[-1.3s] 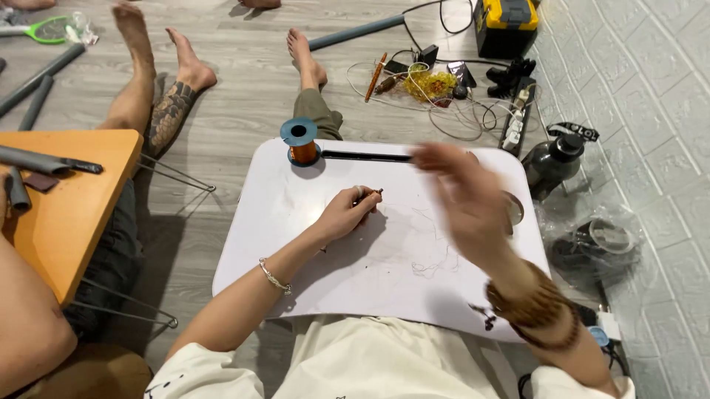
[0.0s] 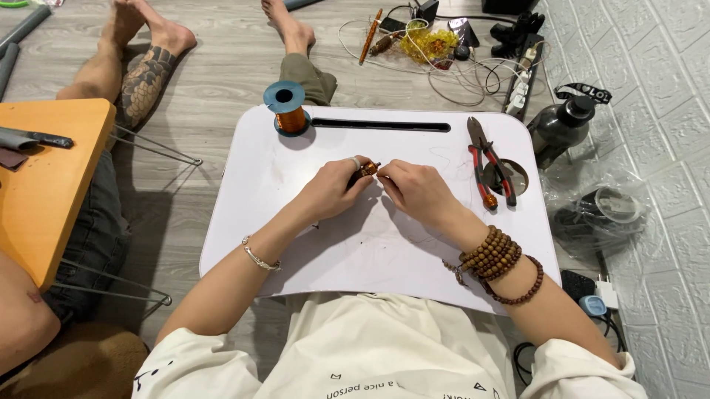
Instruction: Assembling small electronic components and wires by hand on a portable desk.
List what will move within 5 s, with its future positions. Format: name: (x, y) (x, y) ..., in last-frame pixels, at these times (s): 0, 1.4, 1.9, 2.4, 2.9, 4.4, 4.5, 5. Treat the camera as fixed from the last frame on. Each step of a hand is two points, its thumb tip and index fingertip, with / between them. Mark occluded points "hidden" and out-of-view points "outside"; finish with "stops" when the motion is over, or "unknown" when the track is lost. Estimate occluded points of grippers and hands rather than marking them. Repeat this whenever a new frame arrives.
small copper-wound motor armature: (366, 171) (373, 200) (369, 198) (376, 202) (375, 191) (373, 191) (375, 195) (373, 189)
thin copper wire strand: (379, 175) (378, 186) (376, 190) (382, 183) (385, 176) stops
left hand: (369, 178)/(370, 167) (378, 206)/(362, 207) (380, 204)/(364, 208) (380, 210)/(367, 207) (379, 202)/(379, 179) stops
right hand: (383, 178)/(382, 176) (377, 184)/(379, 186) (377, 189)/(376, 190) (385, 178)/(384, 177) stops

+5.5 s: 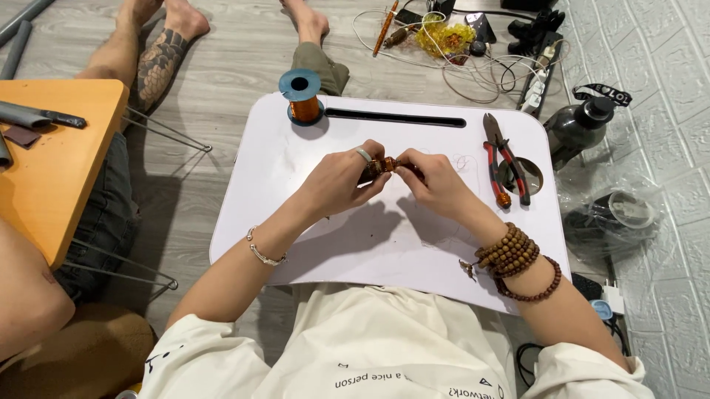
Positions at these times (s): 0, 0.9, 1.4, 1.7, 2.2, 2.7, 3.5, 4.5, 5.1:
small copper-wound motor armature: (380, 166) (383, 175) (390, 193) (389, 193) (391, 191) (387, 200) (389, 192) (376, 161) (379, 183)
thin copper wire strand: (396, 168) (399, 176) (402, 164) (405, 164) (415, 165) (401, 169) (398, 169) (392, 177) (393, 176)
left hand: (385, 176)/(380, 156) (386, 185)/(381, 165) (393, 199)/(388, 183) (390, 200)/(388, 186) (391, 195)/(385, 186) (387, 207)/(382, 192) (390, 204)/(390, 177) (378, 171)/(372, 152) (381, 194)/(375, 181)
right hand: (398, 168)/(395, 172) (400, 173)/(396, 176) (410, 154)/(404, 153) (414, 151)/(409, 153) (421, 158)/(420, 159) (412, 160)/(406, 161) (405, 162)/(399, 163) (397, 179)/(395, 176) (397, 175)/(394, 173)

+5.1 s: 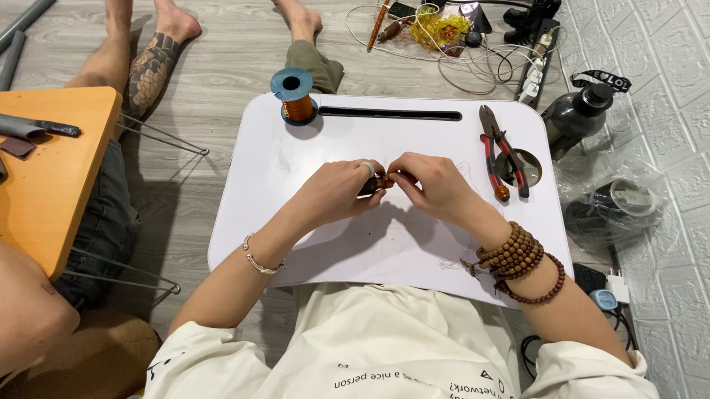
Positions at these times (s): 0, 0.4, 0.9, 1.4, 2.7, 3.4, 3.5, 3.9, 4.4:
small copper-wound motor armature: (376, 183) (380, 189) (383, 190) (381, 178) (375, 163) (375, 167) (375, 169) (375, 180) (374, 188)
left hand: (379, 194)/(372, 180) (380, 199)/(372, 185) (382, 200)/(380, 181) (383, 185)/(390, 167) (378, 175)/(374, 156) (378, 178)/(375, 159) (379, 179)/(376, 162) (378, 189)/(374, 176) (378, 195)/(372, 184)

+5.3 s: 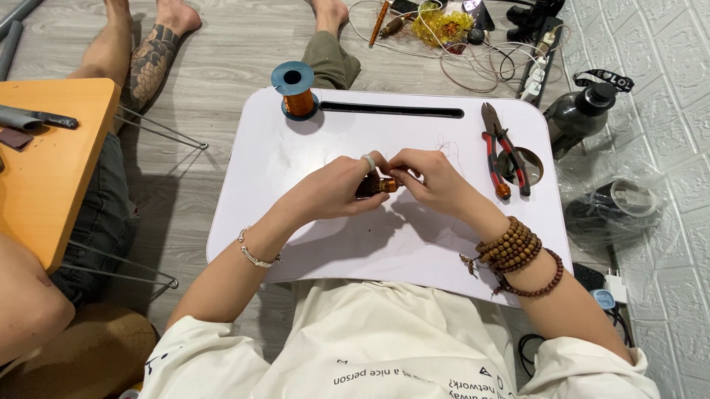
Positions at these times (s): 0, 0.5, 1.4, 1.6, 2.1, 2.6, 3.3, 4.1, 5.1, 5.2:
small copper-wound motor armature: (380, 185) (382, 178) (376, 158) (375, 157) (377, 163) (375, 175) (375, 182) (378, 188) stops
left hand: (385, 193)/(381, 175) (386, 188)/(383, 169) (381, 167)/(375, 148) (380, 166)/(374, 147) (380, 175)/(376, 155) (377, 187)/(376, 168) (379, 191)/(374, 174) (381, 196)/(375, 179) stops

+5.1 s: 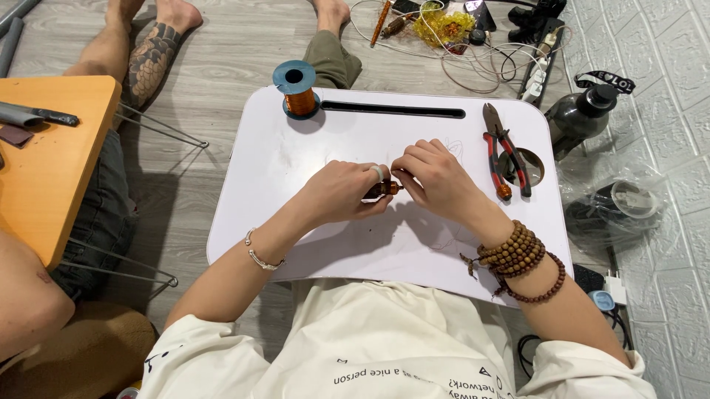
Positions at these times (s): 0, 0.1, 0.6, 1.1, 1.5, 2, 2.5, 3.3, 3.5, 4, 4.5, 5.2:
small copper-wound motor armature: (383, 188) (383, 189) (382, 188) (383, 190) (385, 190) (385, 184) (385, 173) (383, 161) (381, 158) (377, 156) stops
left hand: (384, 196)/(379, 180) (384, 196)/(380, 180) (384, 198)/(380, 181) (385, 198)/(380, 181) (387, 199)/(381, 182) (387, 195)/(385, 174) (386, 182)/(393, 161) (387, 171)/(386, 148) (386, 170)/(382, 149) (386, 169)/(377, 153) (384, 167)/(371, 159) (382, 170)/(374, 152)

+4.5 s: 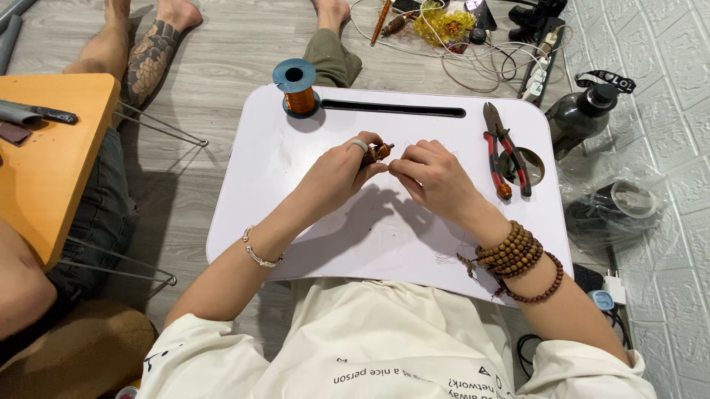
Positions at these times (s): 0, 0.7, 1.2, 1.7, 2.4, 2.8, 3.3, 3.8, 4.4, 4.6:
small copper-wound motor armature: (375, 153) (374, 157) (376, 170) (382, 182) (384, 188) (384, 182) (384, 172) (381, 167) (379, 160) (376, 153)
left hand: (384, 165)/(371, 157) (382, 169)/(374, 150) (381, 182)/(373, 168) (382, 195)/(377, 177) (386, 195)/(379, 180) (386, 191)/(379, 174) (387, 182)/(384, 164) (388, 175)/(380, 160) (385, 170)/(378, 154) (384, 163)/(373, 154)

